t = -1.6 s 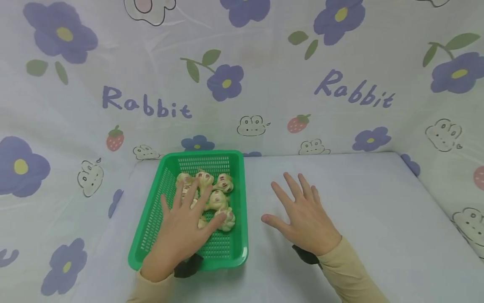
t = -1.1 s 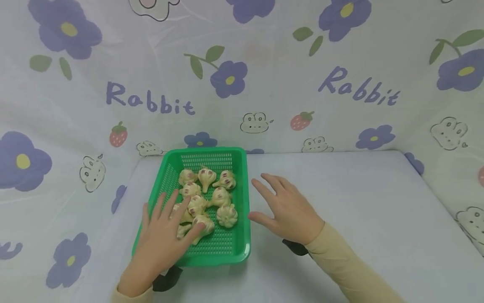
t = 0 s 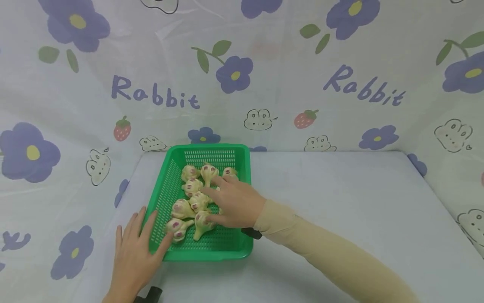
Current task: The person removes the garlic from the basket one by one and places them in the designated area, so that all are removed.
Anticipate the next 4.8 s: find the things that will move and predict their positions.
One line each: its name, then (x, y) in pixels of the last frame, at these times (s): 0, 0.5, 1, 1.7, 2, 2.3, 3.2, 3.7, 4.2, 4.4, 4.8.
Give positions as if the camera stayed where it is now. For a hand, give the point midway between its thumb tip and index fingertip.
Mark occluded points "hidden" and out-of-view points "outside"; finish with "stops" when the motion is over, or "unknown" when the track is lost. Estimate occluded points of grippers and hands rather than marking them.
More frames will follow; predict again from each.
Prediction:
garlic bulb with greenish stem: (203, 222) (203, 222) (200, 225) (201, 227) (201, 216) (206, 200) (242, 165) (262, 158) (267, 158) (266, 160) (264, 165)
right hand: (211, 200) (199, 207) (202, 222) (206, 221) (207, 211) (213, 197) (245, 165) (263, 158) (268, 157) (268, 160) (265, 165)

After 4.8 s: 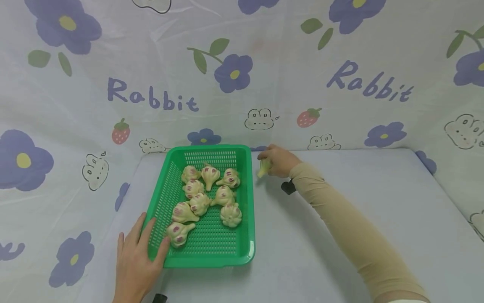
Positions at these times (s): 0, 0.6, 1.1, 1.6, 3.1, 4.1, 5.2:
right hand: (267, 165) (265, 169) (265, 168) (264, 160) (216, 174) (184, 214) (182, 230)

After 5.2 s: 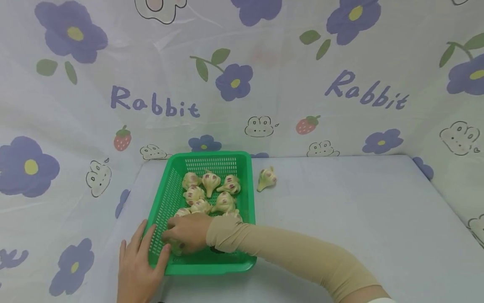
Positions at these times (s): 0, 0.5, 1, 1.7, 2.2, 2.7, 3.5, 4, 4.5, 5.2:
purple-marked garlic bulb: (177, 243) (176, 242) (174, 236) (171, 217) (190, 197) (224, 182) (276, 166) (290, 164) (290, 168) (290, 173)
right hand: (183, 237) (183, 236) (182, 230) (180, 212) (197, 198) (227, 179) (274, 164) (287, 162) (286, 165) (286, 169)

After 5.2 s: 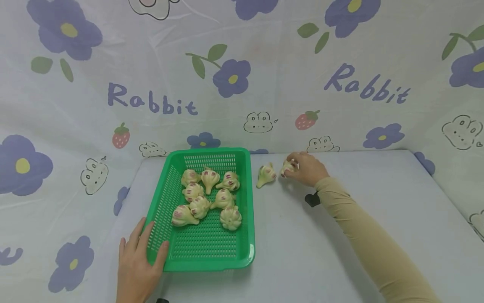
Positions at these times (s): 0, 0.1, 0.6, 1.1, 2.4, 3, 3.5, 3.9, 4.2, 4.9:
right hand: (286, 165) (286, 166) (287, 167) (287, 167) (276, 150) (267, 151) (259, 155) (246, 162) (233, 174) (210, 193)

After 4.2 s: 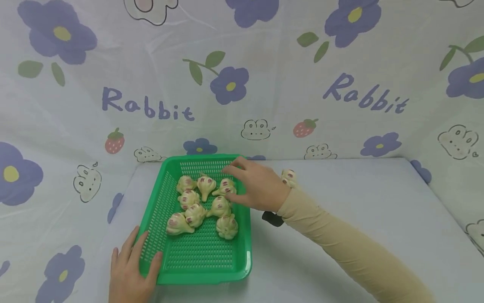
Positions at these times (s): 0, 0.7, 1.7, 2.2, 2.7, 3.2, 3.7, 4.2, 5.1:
pink-tinged garlic bulb: (178, 224) (178, 224) (175, 225) (175, 226) (174, 224) (174, 214) (173, 207) (189, 201) (243, 182)
right hand: (230, 182) (206, 201) (179, 218) (181, 220) (180, 218) (181, 210) (181, 203) (197, 198) (245, 181)

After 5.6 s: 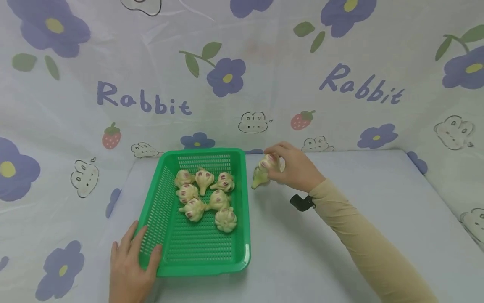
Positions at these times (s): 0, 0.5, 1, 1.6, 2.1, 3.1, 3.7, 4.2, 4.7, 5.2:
pink-tinged garlic bulb: (271, 163) (284, 161) (297, 160) (309, 166) (310, 171) (309, 176) stops
right hand: (269, 162) (282, 160) (294, 158) (304, 162) (307, 166) (305, 157) (295, 156) (268, 164) (239, 177) (214, 189)

